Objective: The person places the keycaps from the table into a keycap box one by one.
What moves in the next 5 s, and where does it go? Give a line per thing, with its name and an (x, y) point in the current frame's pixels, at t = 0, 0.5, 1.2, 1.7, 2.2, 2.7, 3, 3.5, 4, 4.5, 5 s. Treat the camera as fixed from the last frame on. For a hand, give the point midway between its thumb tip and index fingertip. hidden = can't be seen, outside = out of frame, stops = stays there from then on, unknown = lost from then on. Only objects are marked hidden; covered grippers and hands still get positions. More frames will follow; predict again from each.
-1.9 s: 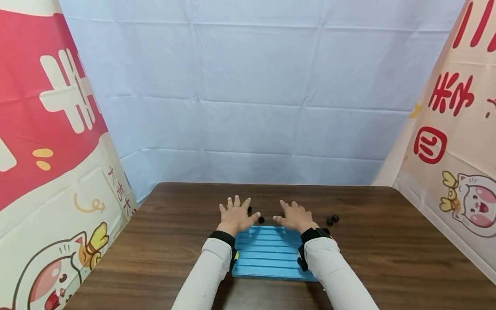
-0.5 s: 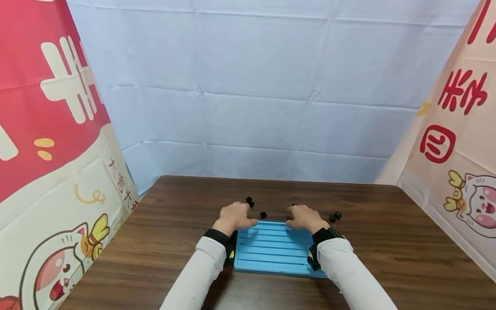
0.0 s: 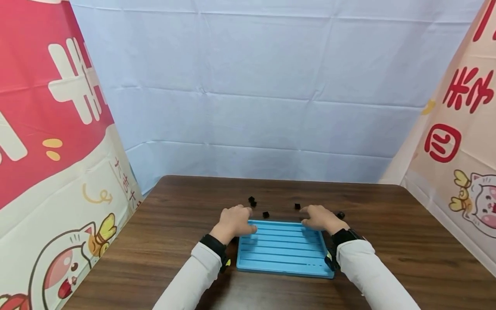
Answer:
left hand: (260, 221) (256, 229) (246, 242) (243, 249) (244, 254) (245, 256) (246, 255) (242, 257) (242, 258) stops
right hand: (307, 217) (321, 221) (329, 226) (332, 226) (332, 228) (333, 229) (333, 229) (335, 229) (335, 228) (335, 225) (331, 222)

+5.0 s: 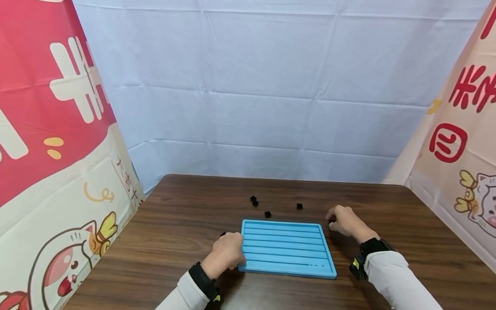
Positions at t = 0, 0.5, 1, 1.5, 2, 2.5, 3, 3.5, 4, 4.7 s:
black keycap: (331, 221) (328, 223) (326, 222) (324, 223) (322, 223) (321, 224) (319, 225) (317, 224) (314, 226) (309, 224)
right hand: (334, 222) (331, 224) (328, 224) (326, 225) (326, 225) (324, 227) (321, 226) (321, 226) (319, 227) (314, 224)

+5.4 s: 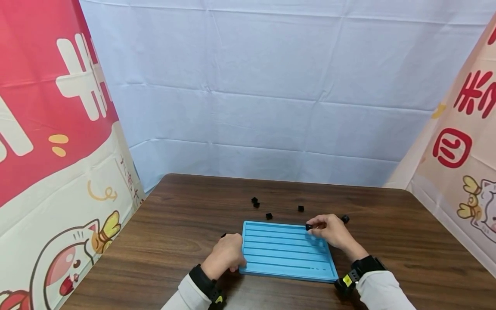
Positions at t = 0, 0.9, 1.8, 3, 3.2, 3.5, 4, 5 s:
black keycap: (308, 227) (280, 234) (261, 239) (248, 241) stops
right hand: (313, 228) (286, 235) (267, 241) (253, 244) stops

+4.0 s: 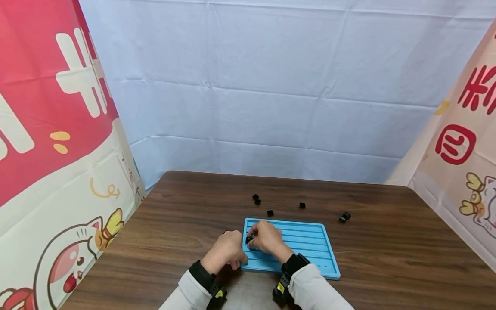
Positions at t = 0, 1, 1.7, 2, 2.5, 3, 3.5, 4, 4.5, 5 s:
right hand: (253, 241) (253, 240) (269, 233) (273, 233) (285, 226) (302, 220) (319, 214) (335, 212) (344, 209) (345, 207)

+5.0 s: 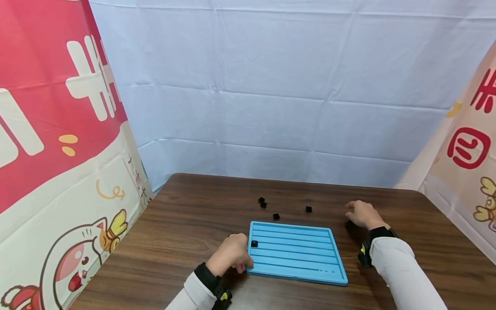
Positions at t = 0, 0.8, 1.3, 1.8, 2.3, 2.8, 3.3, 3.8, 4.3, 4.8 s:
black keycap: hidden (349, 221) (350, 223) (349, 224) (348, 224) (348, 223) (347, 219) (345, 217) (343, 214) (337, 215)
right hand: (352, 211) (357, 222) (359, 223) (357, 224) (356, 223) (355, 223) (352, 219) (351, 217) (348, 216) (342, 216)

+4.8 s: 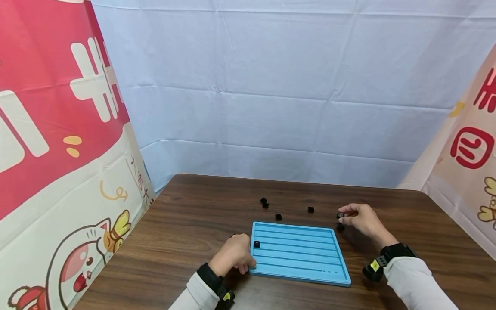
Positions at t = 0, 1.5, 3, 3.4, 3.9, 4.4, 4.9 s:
black keycap: (339, 215) (309, 231) (281, 242) (275, 243) (268, 243) stops
right hand: (344, 216) (314, 233) (287, 244) (281, 244) (275, 244) (271, 246) (270, 246)

